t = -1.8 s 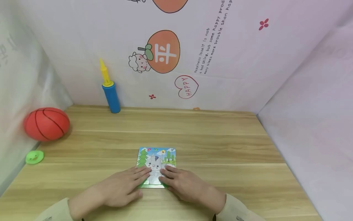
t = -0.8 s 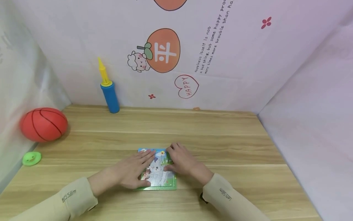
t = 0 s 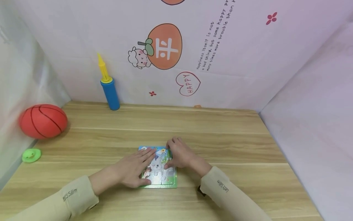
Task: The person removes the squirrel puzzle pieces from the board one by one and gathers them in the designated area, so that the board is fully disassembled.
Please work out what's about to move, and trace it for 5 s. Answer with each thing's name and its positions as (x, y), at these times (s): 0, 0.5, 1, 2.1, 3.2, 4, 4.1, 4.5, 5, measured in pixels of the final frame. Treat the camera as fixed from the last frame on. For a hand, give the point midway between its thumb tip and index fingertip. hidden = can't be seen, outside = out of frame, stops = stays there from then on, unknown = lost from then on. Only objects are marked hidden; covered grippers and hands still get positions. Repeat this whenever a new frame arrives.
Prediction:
puzzle piece with sun and trees: (166, 156) (167, 154) (197, 145) (224, 147) stops
blue puzzle piece with squirrel ear: (158, 155) (158, 155) (158, 155) (158, 155) (155, 155) (155, 154) (155, 153) (156, 152) (191, 141)
right hand: (168, 158) (167, 154) (199, 143) (223, 143) (159, 153) (158, 154) (159, 152) (160, 153) (197, 140)

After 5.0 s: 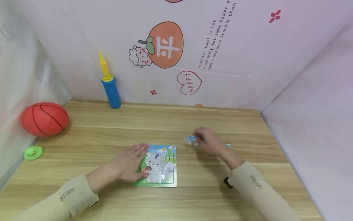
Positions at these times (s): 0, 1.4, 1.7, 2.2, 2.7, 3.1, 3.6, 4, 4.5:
blue puzzle piece with squirrel ear: (192, 141) (207, 149) (202, 148) (208, 149) stops
puzzle piece with green treetop: hidden hidden hidden (142, 155) (143, 154) (143, 153) (144, 152) (161, 144) (184, 149)
right hand: (197, 140) (212, 147) (203, 142) (156, 156) (150, 160) (150, 159) (148, 152) (164, 144) (185, 147)

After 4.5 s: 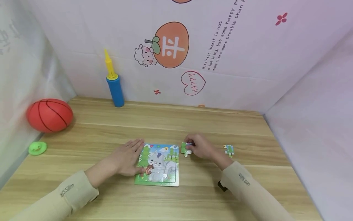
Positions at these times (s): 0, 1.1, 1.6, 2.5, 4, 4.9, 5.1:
puzzle piece with squirrel tail: (170, 165) (170, 165) (170, 165) (169, 163) (198, 160) (231, 168) (231, 168)
left hand: (149, 157) (152, 157) (161, 170) stops
right hand: (188, 147) (179, 149) (171, 165) (170, 166) (201, 161) (234, 167) (234, 167)

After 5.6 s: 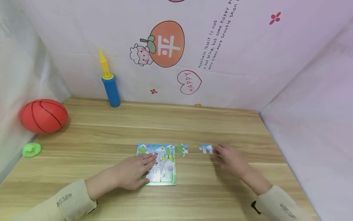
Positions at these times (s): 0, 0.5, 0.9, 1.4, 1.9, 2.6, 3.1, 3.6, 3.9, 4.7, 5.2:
puzzle piece with squirrel face: hidden (155, 164) (154, 163) (153, 162) (153, 161) (208, 164) (210, 167) stops
left hand: (157, 170) (151, 164) stops
right hand: (218, 157) (166, 160) (156, 163) (156, 162) (155, 162) (208, 161) (211, 163) (210, 163) (191, 156) (149, 167) (149, 167)

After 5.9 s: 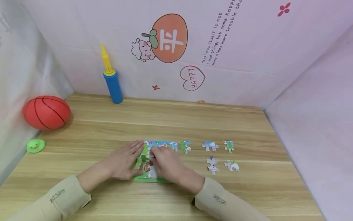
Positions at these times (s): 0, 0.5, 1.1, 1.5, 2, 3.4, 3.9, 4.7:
green puzzle piece with acorn top: (147, 157) (181, 155) (187, 163) (187, 163) hidden (187, 164) stops
gray and green corner puzzle piece: (169, 173) (169, 173) (169, 173) (169, 173) (168, 173) (187, 179) (232, 198) (236, 190)
right hand: (155, 158) (187, 155) (193, 161) (191, 159) (171, 169) (190, 178) (232, 193) (236, 187)

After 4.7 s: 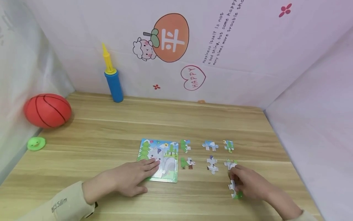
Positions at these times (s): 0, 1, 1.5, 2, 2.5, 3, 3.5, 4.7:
puzzle piece with gray squirrel body: (158, 174) (158, 174) (155, 172) (154, 171) (156, 172) (198, 181) (213, 188) hidden
left hand: (157, 179) (152, 171) (149, 174) (149, 174) (150, 174) (149, 174) (149, 174) (150, 171)
right hand: (236, 187) (185, 170) (158, 172) (157, 173) (161, 170) (203, 178) (216, 185) (176, 169)

